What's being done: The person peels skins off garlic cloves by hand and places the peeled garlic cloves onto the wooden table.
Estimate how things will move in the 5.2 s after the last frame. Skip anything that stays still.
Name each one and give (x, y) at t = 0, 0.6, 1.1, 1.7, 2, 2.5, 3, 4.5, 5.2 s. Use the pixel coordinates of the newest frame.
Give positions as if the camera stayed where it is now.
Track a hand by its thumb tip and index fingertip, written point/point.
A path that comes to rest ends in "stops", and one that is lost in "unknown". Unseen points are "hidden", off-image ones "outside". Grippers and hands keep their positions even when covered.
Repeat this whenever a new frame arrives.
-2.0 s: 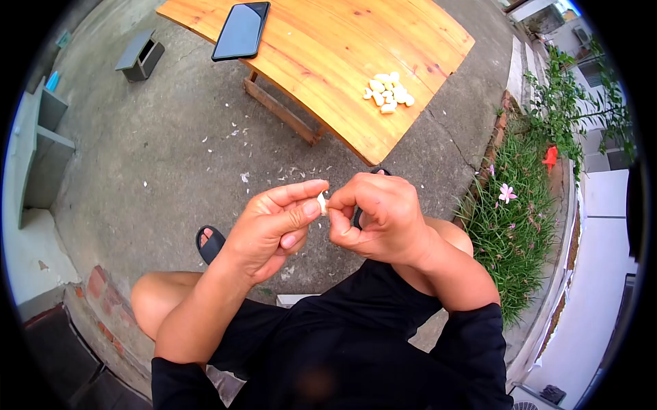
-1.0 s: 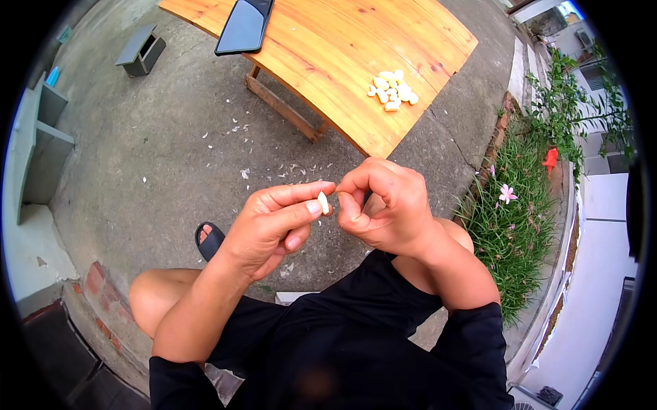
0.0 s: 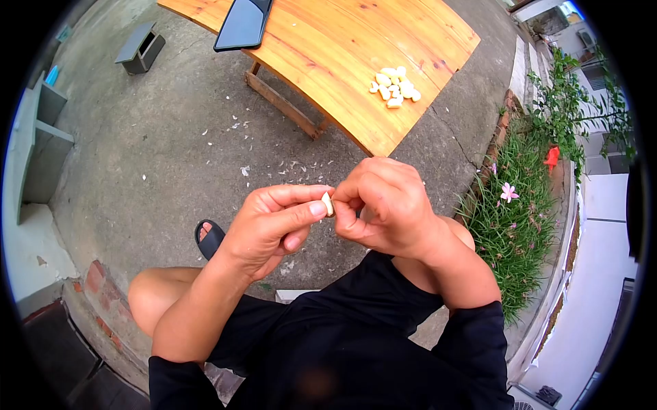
small garlic clove: (327, 204) (315, 193) (318, 192) (323, 200) (325, 205) (313, 193) (315, 191) (319, 197) (320, 203)
left hand: (320, 205)/(331, 193) (306, 192)/(317, 179) (310, 195)/(319, 181) (315, 200)/(323, 189) (317, 203)/(325, 193) (303, 190)/(317, 186) (303, 187)/(318, 180) (312, 196)/(322, 187) (313, 203)/(326, 184)
right hand: (340, 204)/(350, 200) (351, 188)/(349, 186) (333, 201)/(334, 194) (337, 201)/(341, 197) (338, 196)/(343, 190) (346, 187)/(347, 182) (335, 200)/(331, 191) (336, 200)/(342, 196) (350, 178)/(356, 172)

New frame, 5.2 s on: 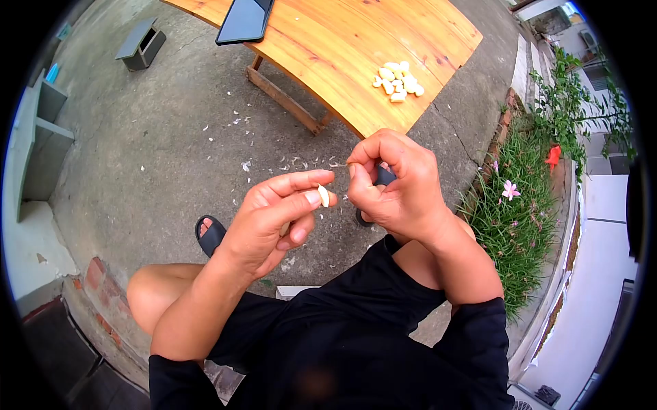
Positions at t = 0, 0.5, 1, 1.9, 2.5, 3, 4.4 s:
small garlic clove: (323, 196) (312, 180) (320, 190) (305, 192) (310, 191) (318, 181) (323, 185)
left hand: (316, 196)/(329, 177) (300, 182)/(310, 170) (308, 188)/(319, 181) (299, 190)/(315, 171) (303, 189)/(311, 179) (315, 191)/(318, 173) (315, 196)/(319, 189)
right hand: (354, 171)/(360, 165) (336, 191)/(332, 182) (335, 193)/(340, 189) (361, 188)/(365, 184) (325, 192)/(324, 189) (325, 184)/(323, 190) (328, 174)/(329, 178)

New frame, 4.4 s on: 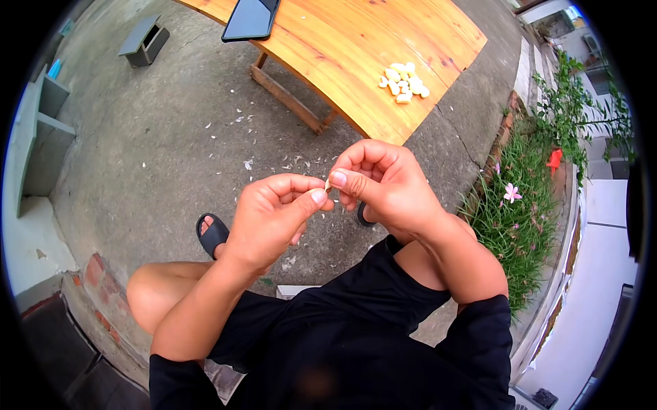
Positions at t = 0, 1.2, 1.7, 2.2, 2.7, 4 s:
small garlic clove: (328, 184) (328, 187) (321, 180) (328, 191) hidden (322, 204)
left hand: (321, 196)/(325, 189) (303, 181)/(309, 172) (317, 191)/(322, 170) (324, 195)/(329, 210) (318, 211)/(322, 208) (315, 209)/(319, 204)
right hand: (335, 175)/(335, 178) (336, 186)/(326, 184) (330, 177)/(325, 181) (339, 196)/(333, 189) (328, 205)/(342, 204) (322, 190)/(341, 207)

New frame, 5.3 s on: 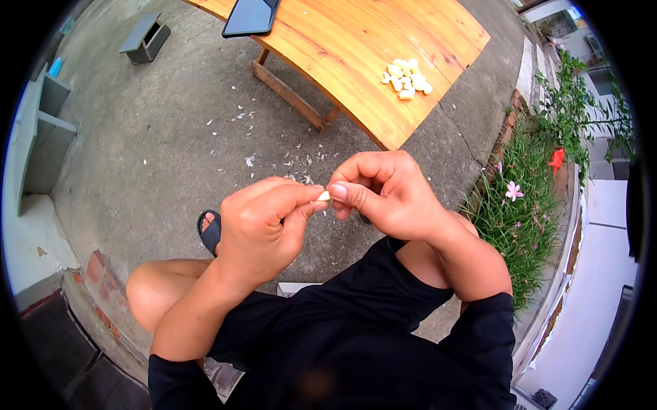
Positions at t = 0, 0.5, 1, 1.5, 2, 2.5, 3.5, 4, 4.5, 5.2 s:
left hand: (316, 199)/(316, 191) (312, 199)/(315, 191) (311, 199)/(311, 191) (310, 206)/(320, 199) (311, 201)/(317, 190) (326, 212)/(326, 194) (316, 202)/(318, 189) (316, 197)/(320, 188) (323, 205)/(327, 194) (318, 197)/(322, 188)
right hand: (334, 187)/(333, 193) (327, 190)/(328, 193) (334, 194)/(328, 197) (324, 182)/(332, 206) (329, 191)/(335, 203) (333, 204)/(341, 207) (334, 184)/(329, 193) (334, 192)/(341, 191) (351, 173)/(365, 193) (347, 202)/(353, 199)

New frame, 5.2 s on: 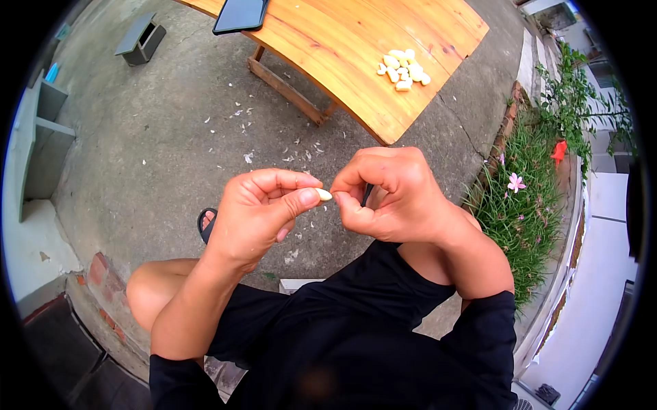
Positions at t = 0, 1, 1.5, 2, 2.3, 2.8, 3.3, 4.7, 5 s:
small garlic clove: (323, 195) (323, 193) (324, 195) (329, 201) (331, 205) (324, 190) (320, 195) (312, 180) (314, 191)
left hand: (313, 193)/(316, 184) (310, 191)/(315, 187) (312, 193)/(318, 188) (320, 197)/(324, 192) (320, 206)/(324, 195) (311, 193)/(312, 187) (306, 189)/(309, 194) (305, 185)/(299, 164) (303, 189)/(297, 177)
right hand: (342, 198)/(348, 195) (337, 198)/(344, 192) (347, 191)/(341, 184) (340, 193)/(343, 187) (341, 181)/(341, 170) (326, 202)/(335, 193) (321, 208)/(325, 195) (322, 198)/(317, 169) (323, 202)/(324, 191)

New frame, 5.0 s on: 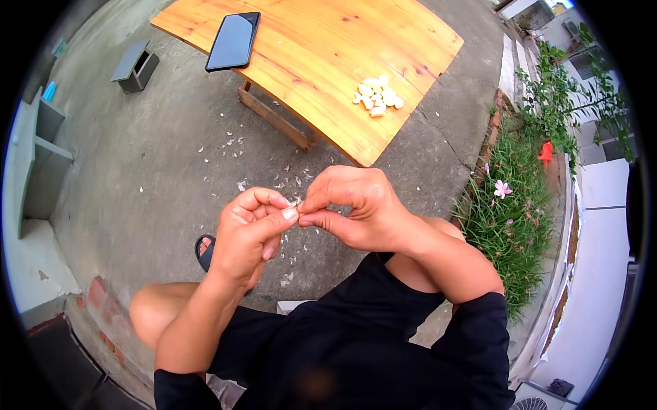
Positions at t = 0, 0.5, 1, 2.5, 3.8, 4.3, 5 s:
small garlic clove: (299, 213) (364, 113) (365, 120) stops
plump garlic clove: hidden hidden (267, 229) (303, 223) (290, 202) (298, 211) (299, 214)
left hand: (289, 212)/(284, 202) (263, 184)/(279, 200) (222, 169)/(287, 162) (294, 218)/(303, 210) (280, 205)/(289, 186) (291, 215)/(299, 196) (299, 222)/(304, 199)
right hand: (307, 222)/(307, 212) (370, 119)/(375, 116) (321, 195)/(320, 180) (316, 226)/(319, 225) (325, 205)/(321, 201) (313, 218)/(313, 214) (312, 222)/(317, 220)

